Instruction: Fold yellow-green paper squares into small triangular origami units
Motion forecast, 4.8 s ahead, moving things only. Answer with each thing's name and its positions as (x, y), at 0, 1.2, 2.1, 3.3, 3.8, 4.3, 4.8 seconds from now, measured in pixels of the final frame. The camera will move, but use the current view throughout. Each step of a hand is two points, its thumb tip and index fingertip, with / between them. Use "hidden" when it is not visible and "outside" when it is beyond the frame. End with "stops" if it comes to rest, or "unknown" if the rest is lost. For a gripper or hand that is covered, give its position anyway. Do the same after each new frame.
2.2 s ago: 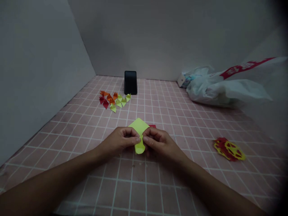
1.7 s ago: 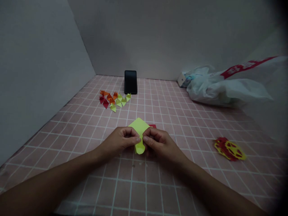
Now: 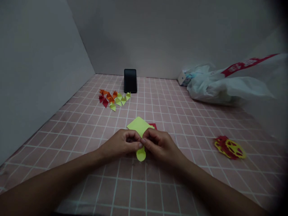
folded yellow-green origami paper: (141, 153) (138, 145) (140, 140) (138, 144) (139, 134) (140, 134) (139, 138)
left hand: (145, 145)/(140, 146) (142, 136)/(138, 139) (142, 134)/(139, 136) (140, 135)/(138, 138) (137, 132)/(132, 135) (141, 138)/(135, 130) (140, 131)/(140, 139)
right hand: (141, 139)/(147, 146) (138, 138)/(144, 139) (140, 136)/(145, 137) (139, 136)/(145, 139) stops

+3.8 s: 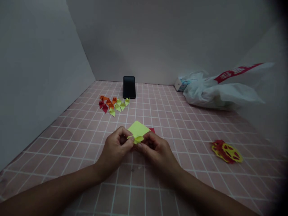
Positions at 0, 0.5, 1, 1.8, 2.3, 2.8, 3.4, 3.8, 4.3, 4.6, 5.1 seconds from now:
folded yellow-green origami paper: (137, 139) (139, 139) (138, 143) (137, 144) (136, 146) (136, 146) (137, 147) (137, 147) (138, 149) stops
left hand: (136, 137)/(131, 140) (139, 143)/(133, 135) (138, 136)/(139, 144) (138, 136)/(138, 144) (138, 137)/(137, 147) (139, 138)/(137, 147) (139, 139)/(137, 147) (140, 140)/(138, 147) (141, 141)/(139, 147) stops

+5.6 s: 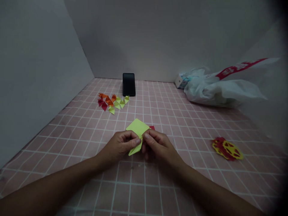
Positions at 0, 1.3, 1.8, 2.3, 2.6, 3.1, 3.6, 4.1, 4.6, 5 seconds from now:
folded yellow-green origami paper: (136, 148) (138, 151) (138, 142) (139, 141) (138, 142) (137, 139) (141, 137) (142, 137) (140, 136) (139, 140)
left hand: (142, 140)/(138, 146) (143, 144)/(139, 150) (140, 138)/(140, 142) (140, 138)/(139, 138) (138, 139)/(138, 137) (138, 136)/(136, 133) (141, 138)/(139, 142) (140, 138)/(137, 140) (137, 136)/(136, 134) (138, 137)/(137, 139)
right hand: (143, 133)/(143, 145) (140, 139)/(145, 147) (139, 140)/(144, 144) (139, 140)/(144, 139) (141, 141)/(142, 139) (142, 136)/(143, 135) (138, 139)/(142, 142) (140, 138)/(143, 138) (141, 139)/(142, 142) (140, 139)/(141, 145)

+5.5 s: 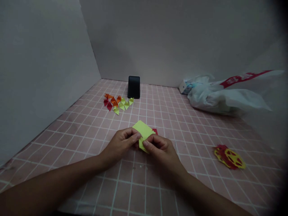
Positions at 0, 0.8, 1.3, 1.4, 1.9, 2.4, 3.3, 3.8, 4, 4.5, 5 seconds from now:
folded yellow-green origami paper: (142, 143) (143, 141) (143, 140) (143, 141) (143, 137) (144, 138) (148, 140) (143, 140) (143, 137) stops
left hand: (142, 135)/(140, 141) (144, 140)/(140, 142) (144, 140)/(141, 136) (142, 139)/(140, 137) (142, 138)/(139, 135) (144, 140)/(141, 145) (148, 148)/(142, 153) (143, 138)/(140, 145) (142, 136)/(139, 142) (143, 135)/(141, 142) (145, 135)/(143, 145)
right hand: (143, 142)/(145, 149) (144, 139)/(146, 147) (145, 140)/(148, 140) (145, 141)/(147, 142) (148, 137)/(147, 134) (145, 138)/(147, 144) (145, 138)/(146, 139) (144, 138)/(147, 145) (145, 137)/(147, 146) (146, 136)/(146, 143) (145, 139)/(147, 143)

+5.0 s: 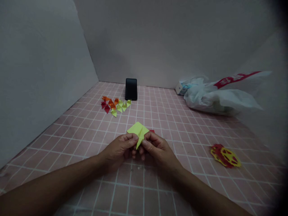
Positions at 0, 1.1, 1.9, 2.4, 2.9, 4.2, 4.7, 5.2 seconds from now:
left hand: (141, 136)/(140, 146) (142, 144)/(139, 143) (138, 143)/(138, 142) (138, 140)/(136, 137) (136, 142)/(137, 140) (138, 143)/(138, 147) stops
right hand: (141, 140)/(144, 145) (142, 143)/(146, 149) (143, 146)/(143, 146) (145, 145)/(140, 148) (141, 144)/(143, 148) (143, 144)/(144, 151) (143, 143)/(141, 150) (141, 143)/(144, 140)

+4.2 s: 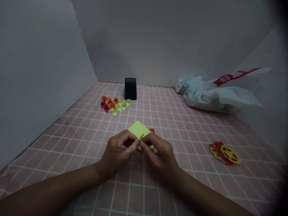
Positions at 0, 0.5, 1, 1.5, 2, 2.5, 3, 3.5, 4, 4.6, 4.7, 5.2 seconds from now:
folded yellow-green origami paper: (140, 140) (140, 141) (140, 139) (142, 139) (142, 143) (145, 136) (145, 137) (145, 138) (142, 141) stops
left hand: (137, 141)/(137, 145) (138, 141)/(138, 145) (139, 141)/(139, 144) (141, 141)/(142, 145) (140, 139)/(139, 140) (141, 145)/(141, 143) (138, 142)/(139, 144) (137, 140)/(137, 141) (137, 141)/(136, 143) (141, 142)/(138, 147) stops
right hand: (142, 143)/(143, 150) (142, 142)/(141, 149) (141, 142)/(143, 139) (141, 141)/(144, 148) (143, 137)/(146, 142) (144, 135)/(146, 137) (145, 137)/(146, 137) (142, 139)/(145, 142) (142, 138)/(146, 144) (141, 141)/(144, 146) stops

